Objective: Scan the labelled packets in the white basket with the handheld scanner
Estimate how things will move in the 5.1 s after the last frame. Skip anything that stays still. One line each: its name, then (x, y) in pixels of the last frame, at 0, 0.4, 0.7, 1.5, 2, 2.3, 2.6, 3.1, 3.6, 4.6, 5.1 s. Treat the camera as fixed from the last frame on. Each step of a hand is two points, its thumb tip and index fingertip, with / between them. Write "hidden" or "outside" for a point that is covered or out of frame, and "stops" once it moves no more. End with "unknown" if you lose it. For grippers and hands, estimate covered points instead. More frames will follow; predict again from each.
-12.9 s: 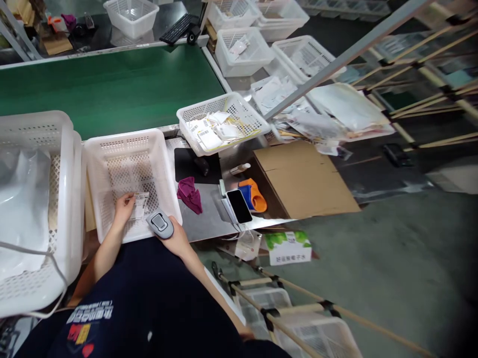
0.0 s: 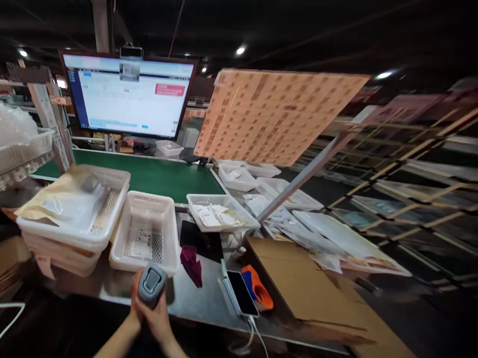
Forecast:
grey handheld barcode scanner: (152, 283) (151, 274) (151, 261) (176, 265) (171, 265) (168, 261) (167, 262) (167, 262) (166, 263) (159, 267) (157, 268)
small clear packet with white label: (143, 242) (143, 242) (143, 242) (143, 242) (146, 242) (152, 235) (152, 236) (152, 236) (151, 236) (150, 241) (150, 241)
right hand: (137, 296)/(151, 272) (135, 284)/(152, 266) (136, 263)/(153, 252) (170, 268)/(173, 265) (173, 275)/(172, 267) (174, 272)/(173, 264) (175, 274)/(173, 265) (174, 275)/(172, 265) (172, 276)/(171, 266) (165, 280)/(164, 271) (162, 280)/(162, 272)

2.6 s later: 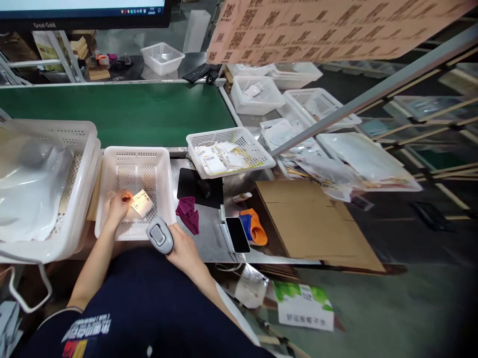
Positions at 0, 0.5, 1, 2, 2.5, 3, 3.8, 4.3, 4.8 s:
right hand: (168, 247)/(166, 239) (167, 247)/(165, 238) (165, 248)/(164, 239) (159, 248)/(157, 240) (156, 247)/(155, 239) stops

